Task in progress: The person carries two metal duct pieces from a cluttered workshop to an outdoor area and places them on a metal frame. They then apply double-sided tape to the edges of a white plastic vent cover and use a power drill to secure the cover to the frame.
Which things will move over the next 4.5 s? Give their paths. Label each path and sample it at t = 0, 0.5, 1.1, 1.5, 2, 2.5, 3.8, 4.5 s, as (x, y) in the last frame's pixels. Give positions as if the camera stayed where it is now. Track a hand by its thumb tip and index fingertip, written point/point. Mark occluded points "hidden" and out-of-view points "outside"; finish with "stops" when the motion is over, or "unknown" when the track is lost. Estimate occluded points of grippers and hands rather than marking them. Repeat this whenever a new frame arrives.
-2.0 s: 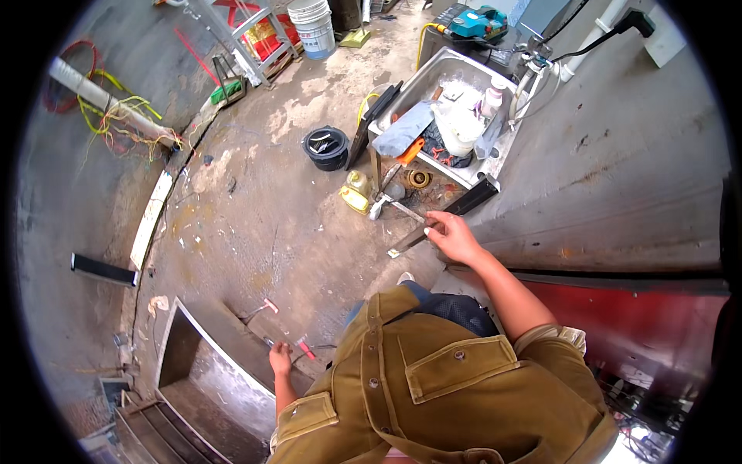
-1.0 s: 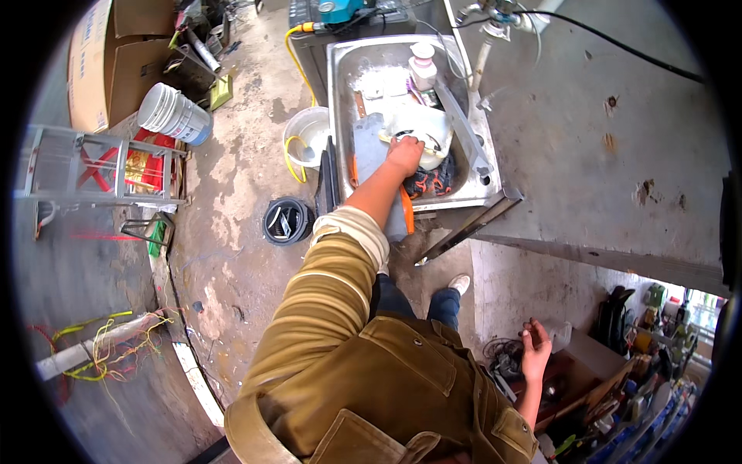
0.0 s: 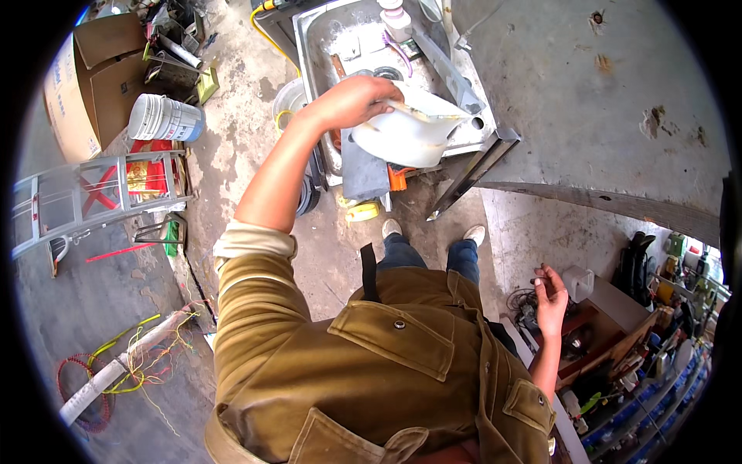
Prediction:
white plastic vent cover: (406, 128) (425, 185) (503, 259) (529, 315) (502, 365) (507, 369) (510, 348) (522, 331)
wide dark gray metal duct piece: (363, 162) (363, 162) (363, 162) (367, 139) (327, 112) (305, 117) (330, 222) (496, 305)
left hand: (389, 109)/(400, 98) (384, 208)/(401, 195) (410, 233)/(408, 201) (372, 189)/(376, 158) (289, 121)/(281, 114) (255, 147)/(253, 142) (234, 283)/(234, 261) (432, 283)/(435, 262)
right hand: (539, 282)/(544, 267) (494, 266)/(493, 250) (537, 263)/(528, 254) (540, 318)/(545, 318) (498, 371)/(502, 370) (495, 374)/(501, 374) (510, 351)/(514, 352) (532, 341)/(538, 328)

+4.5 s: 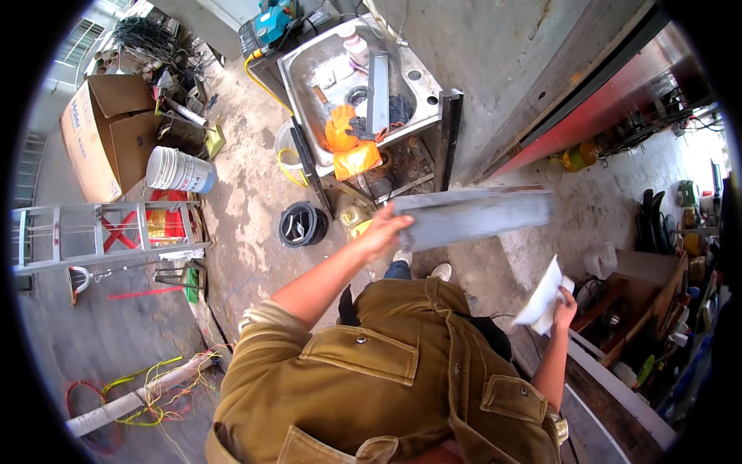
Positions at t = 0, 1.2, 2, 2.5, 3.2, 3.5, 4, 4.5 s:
white plastic vent cover: (544, 297) hidden (559, 301) (561, 301) (563, 320) (561, 336) (608, 368) (652, 319)
wide dark gray metal duct piece: (473, 217) (576, 332) (571, 321) (564, 319) (573, 336) (569, 350) (593, 349) (640, 301)
narrow light gray metal duct piece: (379, 93) (381, 93) (320, 112) (179, 217) (189, 275) (260, 285) (383, 263) (538, 201)
left hand: (411, 220)/(412, 206) (376, 121)/(371, 122) (305, 147)/(304, 138) (179, 273)/(175, 253) (195, 324)/(187, 305) (242, 323)/(241, 307) (333, 292)/(341, 275) (492, 198)/(505, 188)
right hand: (557, 303)/(559, 288) (589, 345)/(589, 342) (583, 328)/(585, 324) (579, 326)/(581, 322) (584, 344)/(588, 339) (582, 358)/(584, 352) (592, 363)/(592, 360) (642, 309)/(643, 307)

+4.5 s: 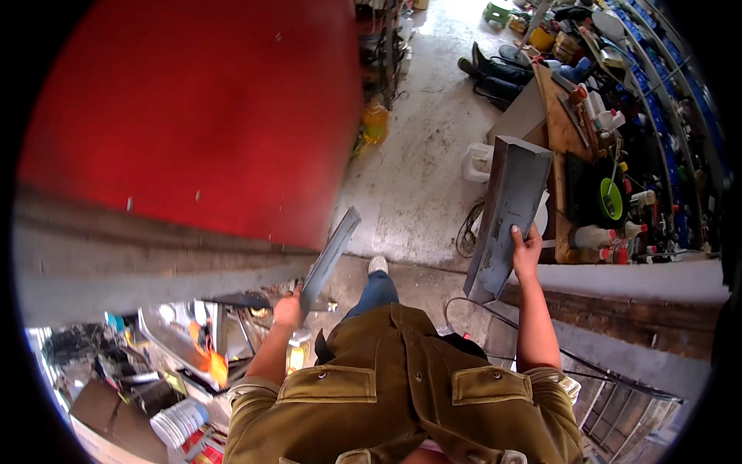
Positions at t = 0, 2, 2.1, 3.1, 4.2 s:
white plastic vent cover: (540, 216) hidden hidden outside outside
wide dark gray metal duct piece: (509, 216) outside outside outside outside
narrow light gray metal duct piece: (328, 262) outside outside outside outside
left hand: (297, 305)/(299, 284) outside outside outside outside
right hand: (515, 227)/(516, 220) outside outside outside outside

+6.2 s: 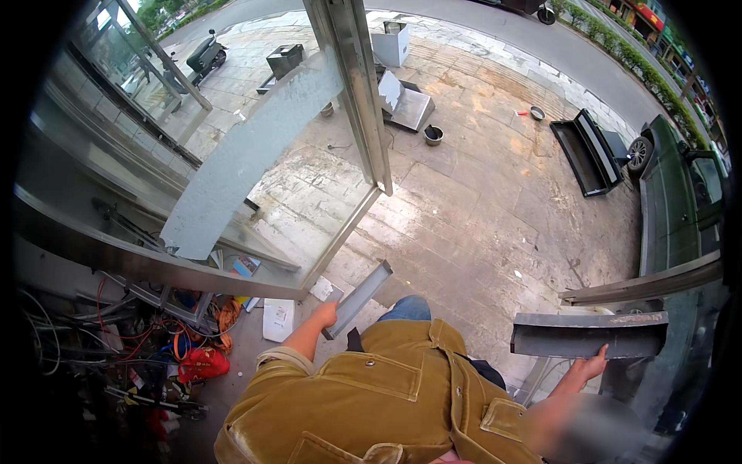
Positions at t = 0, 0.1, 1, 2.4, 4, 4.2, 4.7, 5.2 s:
white plastic vent cover: hidden hidden (555, 141) (345, 41) (251, 44) (245, 49) (226, 49) (211, 49)
wide dark gray metal duct piece: (589, 335) (601, 300) (569, 150) (354, 39) (257, 40) (249, 44) (225, 43) (214, 45)
narrow light gray metal duct piece: (358, 298) (358, 305) (422, 165) (311, 154) (217, 110) (215, 94) (208, 78) (187, 84)
left hand: (333, 315)/(336, 308) (337, 319)/(339, 313) (420, 178)/(416, 174) (322, 144)/(318, 146) (215, 110)/(215, 111) (212, 97)/(211, 97) (207, 80)/(206, 81) (191, 84)/(189, 86)
right hand: (608, 343)/(607, 340) (619, 306)/(617, 303) (581, 145)/(580, 145) (357, 30)/(356, 32) (258, 36)/(259, 37) (250, 37)/(251, 39) (226, 38)/(226, 40) (215, 40)/(215, 42)

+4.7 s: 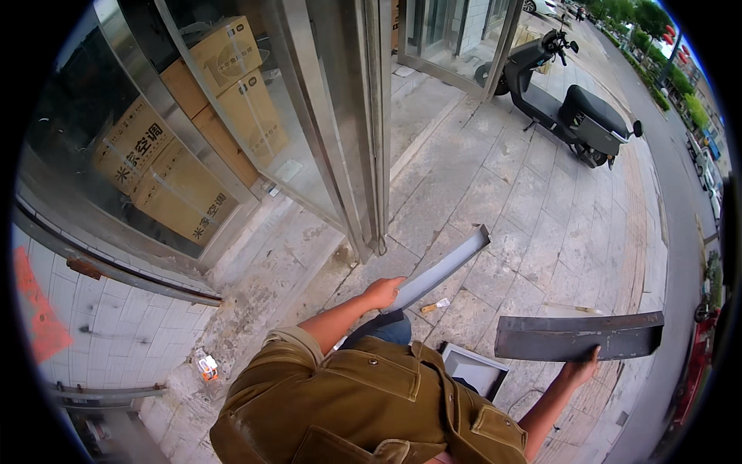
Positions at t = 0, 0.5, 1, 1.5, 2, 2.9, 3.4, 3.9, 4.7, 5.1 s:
white plastic vent cover: (550, 346) (595, 217) (554, 122) hidden hidden outside outside outside outside outside
wide dark gray metal duct piece: (580, 336) (604, 208) (561, 109) (462, 40) (407, 8) outside outside outside (280, 13) (278, 24)
narrow light gray metal duct piece: (437, 270) (468, 143) (438, 91) (372, 77) (255, 21) (203, 36) stops
left hand: (397, 292)/(404, 278) (454, 167)/(451, 157) (435, 107)/(430, 101) (384, 86)/(376, 83) (271, 17)/(264, 15) (231, 10)/(225, 10) outside outside (287, 17)/(286, 22) (285, 27)/(284, 32)
right hand: (597, 348)/(595, 338) (624, 238)/(621, 233) (580, 129)/(578, 131) (473, 41)/(471, 45) (421, 12)/(420, 10) outside outside outside outside outside

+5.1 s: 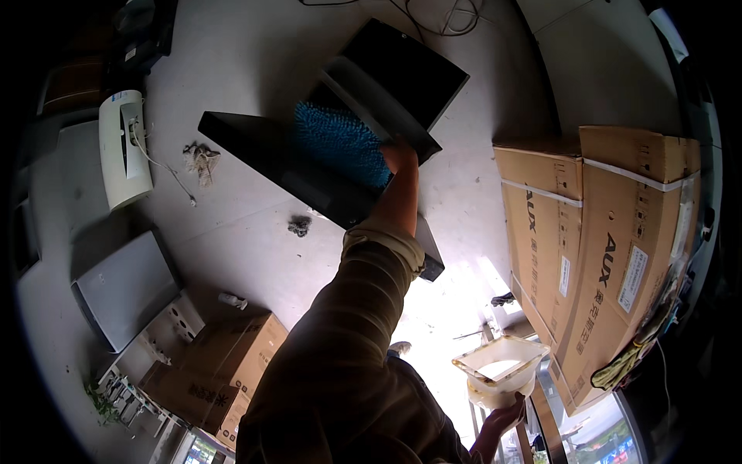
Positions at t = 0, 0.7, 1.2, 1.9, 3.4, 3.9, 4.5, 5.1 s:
white plastic vent cover: (501, 371) (491, 364) (512, 342) (500, 376) outside outside (346, 451) (348, 452)
left hand: (399, 133)/(386, 144) (411, 139)/(397, 135) (367, 177)/(364, 172) (315, 375)/(309, 369) (426, 442)/(427, 439) (447, 416)/(448, 415) (437, 434)/(439, 432) (426, 456)/(427, 455)
right hand: (516, 398)/(515, 392) (503, 393)/(501, 392) (517, 380)/(525, 367) (522, 380)/(528, 372) outside outside (343, 453)/(342, 453) (346, 453)/(345, 453)

